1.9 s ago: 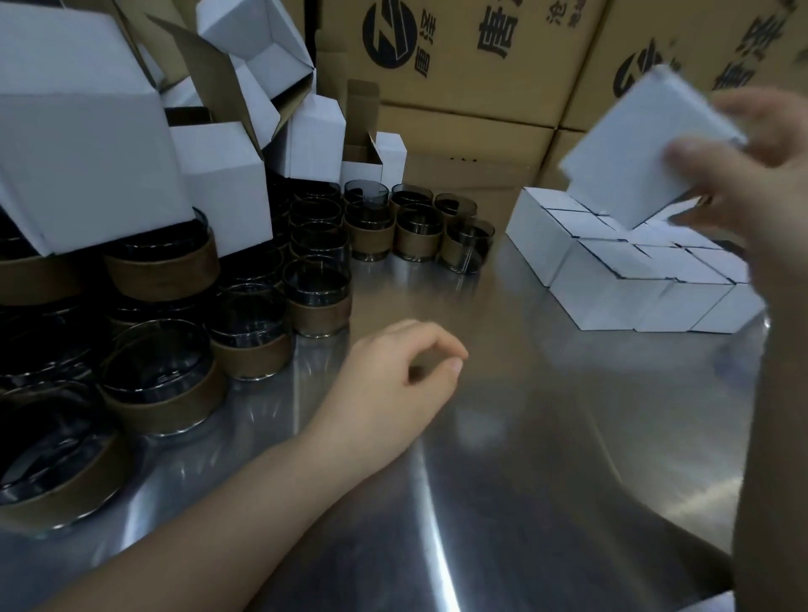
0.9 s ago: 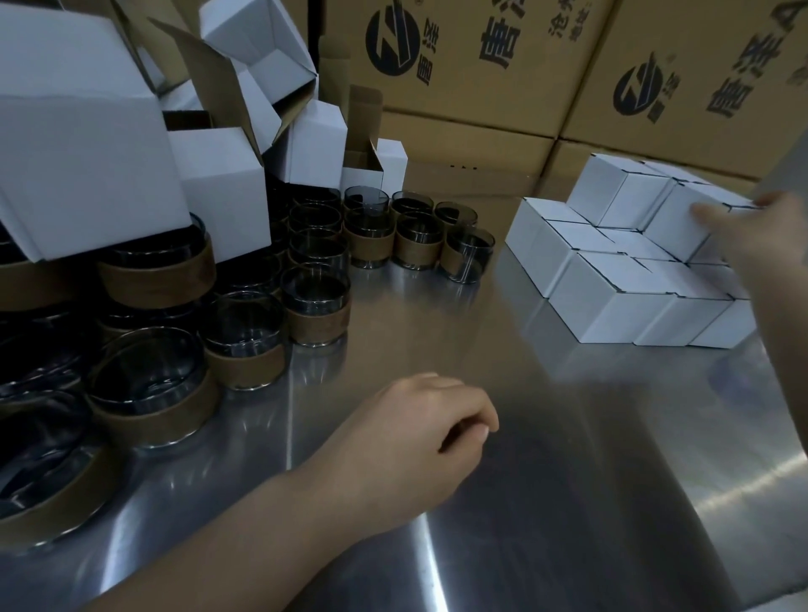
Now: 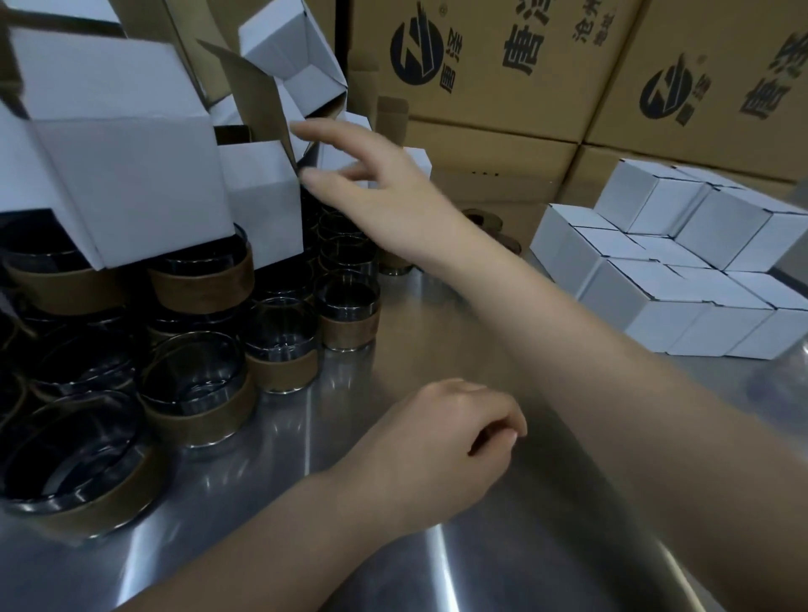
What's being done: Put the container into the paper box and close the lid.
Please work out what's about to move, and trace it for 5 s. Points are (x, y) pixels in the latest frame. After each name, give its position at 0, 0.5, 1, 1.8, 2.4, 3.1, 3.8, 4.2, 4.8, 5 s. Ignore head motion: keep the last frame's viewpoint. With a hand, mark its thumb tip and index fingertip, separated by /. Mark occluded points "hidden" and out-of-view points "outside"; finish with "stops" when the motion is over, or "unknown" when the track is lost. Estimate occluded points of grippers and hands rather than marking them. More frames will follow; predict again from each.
small white paper box: (258, 202) (283, 208) (374, 217) (468, 298) (459, 326) stops
glass cup with brown band: (508, 245) (508, 245) hidden hidden hidden hidden (498, 252) (512, 235) (539, 214) (563, 206)
left hand: (512, 423)/(530, 428) (509, 421)/(520, 426) (450, 331)/(475, 306) (478, 340)/(445, 222) (475, 366)/(438, 261) (476, 370)/(429, 284) stops
right hand: (314, 171)/(299, 130) (298, 133)/(295, 151) (449, 126)/(408, 115) (499, 178)/(465, 201) (478, 213)/(471, 266) (487, 217)/(469, 244) (479, 252)/(519, 222) (527, 223)/(534, 208) (544, 175)/(527, 182) (614, 175)/(542, 167)

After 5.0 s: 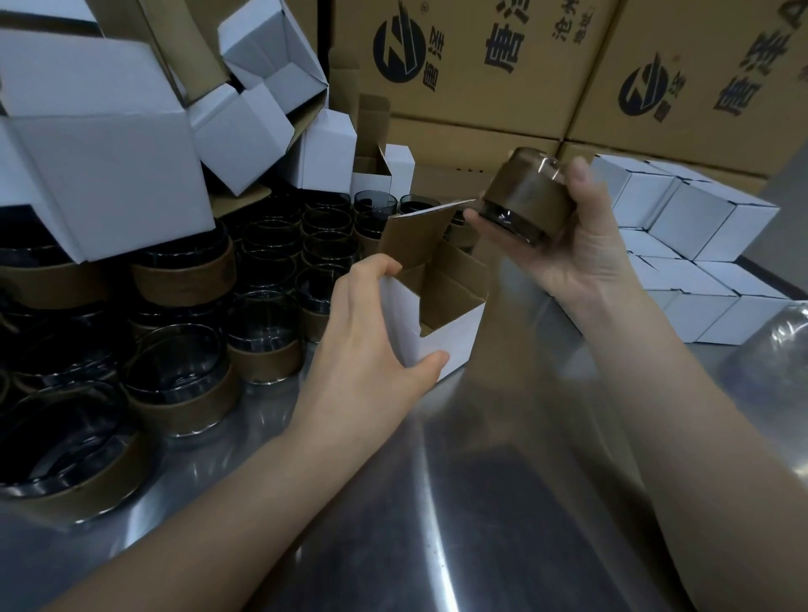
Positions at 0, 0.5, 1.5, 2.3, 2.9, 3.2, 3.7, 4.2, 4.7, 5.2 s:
small white paper box: (432, 318) (432, 324) (440, 331) (442, 334) (442, 334) (441, 334) (443, 332) (446, 334) (441, 340) (439, 343)
glass cup with brown band: (528, 197) (472, 237) (452, 262) (442, 294) (437, 304) (437, 306) (437, 306) (444, 316) hidden hidden
left hand: (447, 359)/(408, 272) (450, 355)/(406, 268) (450, 362)/(405, 270) (450, 364)/(417, 271) (449, 360)/(416, 266) (446, 361)/(411, 260) (447, 361)/(408, 256) (443, 360)/(416, 256) (423, 305)/(436, 279) (422, 310)/(433, 262)
right hand: (574, 167)/(513, 161) (499, 237)/(458, 171) (500, 288)/(451, 216) (458, 314)/(411, 284) (445, 318)/(431, 292) (447, 311)/(435, 297) (448, 317)/(426, 292) (454, 247)/(437, 259) (451, 291)/(458, 237) (462, 295)/(428, 272)

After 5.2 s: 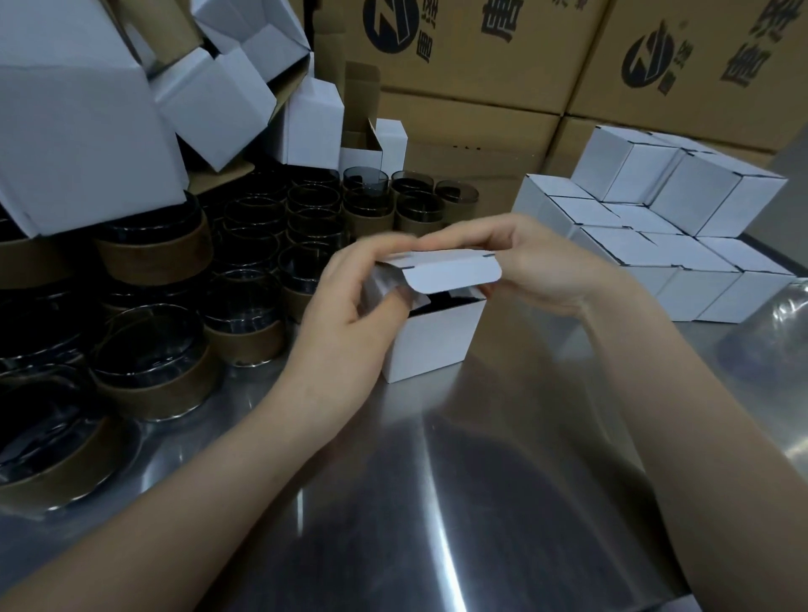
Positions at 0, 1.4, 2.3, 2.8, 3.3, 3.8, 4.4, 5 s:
small white paper box: (428, 322) (434, 325) (434, 323) (432, 321) (478, 262) (680, 168) (647, 179) (654, 171)
left hand: (410, 288)/(421, 236) (432, 304)/(438, 264) (420, 305)/(437, 277) (420, 304)/(438, 250) (427, 298)/(427, 257) (477, 387)/(495, 392) stops
right hand: (453, 272)/(416, 249) (452, 315)/(412, 264) (436, 306)/(409, 268) (433, 306)/(400, 257) (479, 274)/(492, 205) (681, 142)/(748, 135) (648, 168)/(699, 166) (492, 156)/(485, 141)

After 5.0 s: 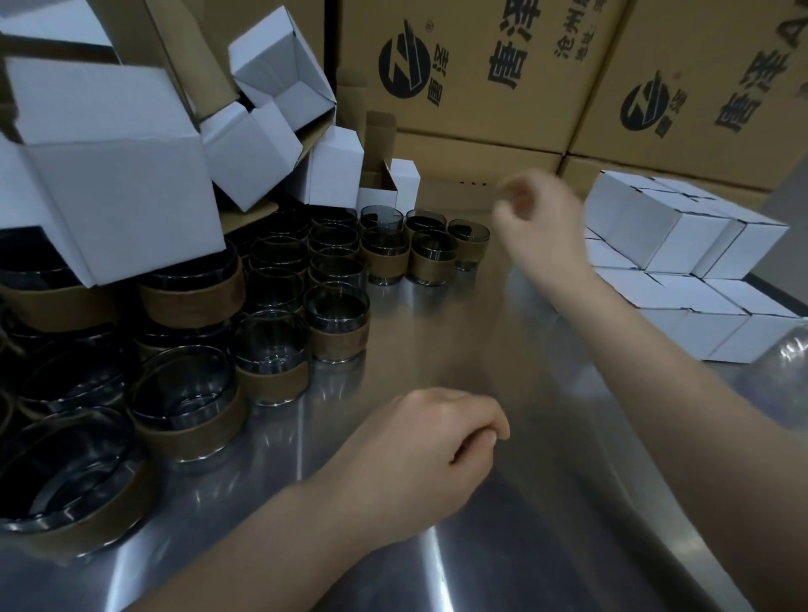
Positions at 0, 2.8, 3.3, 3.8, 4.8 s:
small white paper box: (250, 153) hidden (493, 294) (482, 340) (463, 372)
left hand: (494, 428)/(510, 436) (465, 385)/(486, 388) (416, 288)/(405, 272) (478, 374)/(428, 251) (469, 397)/(437, 322)

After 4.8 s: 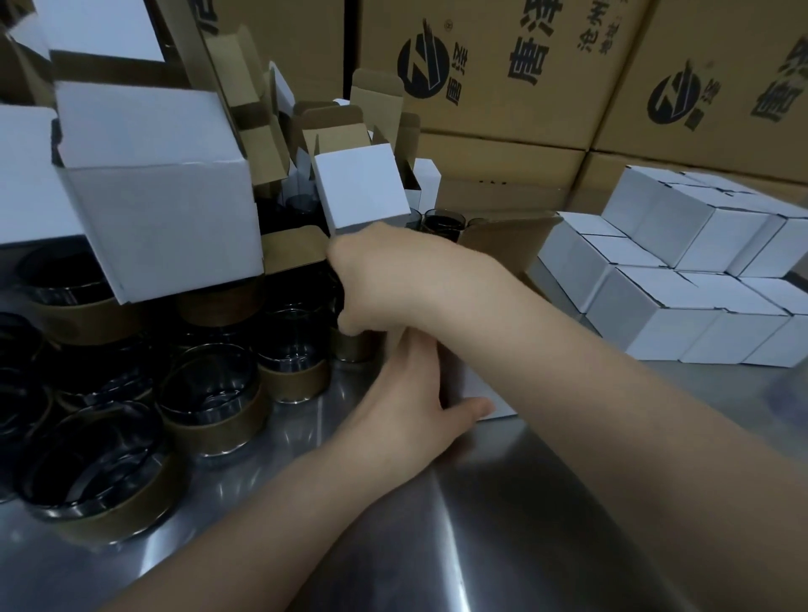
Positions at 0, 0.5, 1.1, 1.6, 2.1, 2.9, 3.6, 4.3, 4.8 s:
small white paper box: (482, 372) (482, 373) (481, 349) (472, 348) (465, 345) stops
glass cup with brown band: (355, 336) (356, 335) (319, 238) (432, 251) (458, 270) (475, 303) (465, 319) (475, 325) (475, 325)
left hand: (489, 397)/(456, 321) (493, 395)/(452, 305) (475, 385)/(447, 282) (468, 380)/(423, 295) (462, 379)/(417, 292) (467, 381)/(427, 293) (471, 385)/(436, 297) (469, 382)/(436, 279) (475, 375)/(480, 291)
right hand: (343, 307)/(350, 298) (345, 326)/(345, 300) (361, 250)/(343, 159) (476, 248)/(442, 187) (471, 264)/(464, 223) (436, 303)/(489, 292) (428, 322)/(477, 298) (452, 286)/(466, 297) (492, 285)/(507, 259)

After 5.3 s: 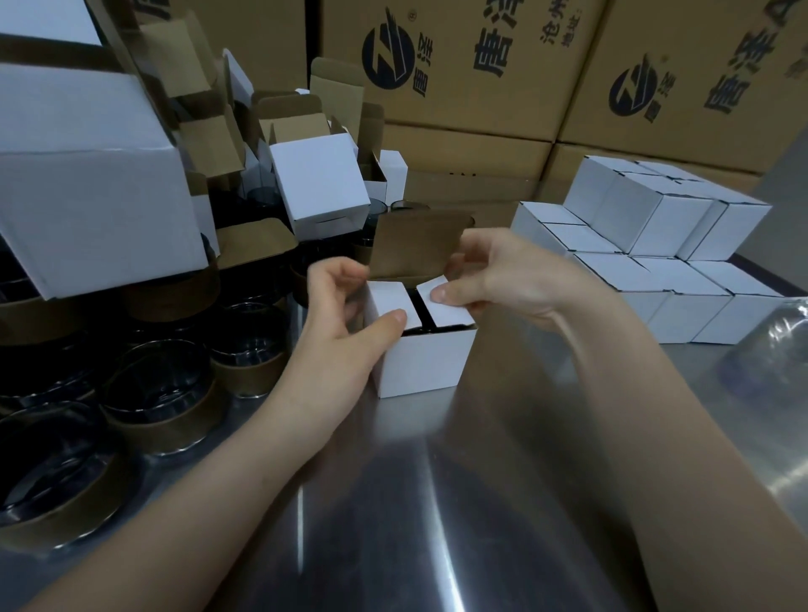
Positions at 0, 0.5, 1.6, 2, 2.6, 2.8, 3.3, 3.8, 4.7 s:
small white paper box: (420, 338) (419, 340) (420, 342) (418, 341) (417, 341) (415, 340) (467, 306) (599, 278) (739, 249)
left hand: (397, 314)/(378, 271) (382, 312)/(427, 294) (426, 330)/(423, 295) (415, 308)/(426, 296) (411, 326)/(415, 273) (408, 327)/(414, 275) (419, 310)/(412, 285) unknown
right hand: (432, 301)/(422, 277) (426, 288)/(408, 294) (443, 332)/(411, 280) (444, 332)/(414, 284) (432, 330)/(413, 284) (426, 330)/(406, 281) (468, 337)/(472, 257) unknown

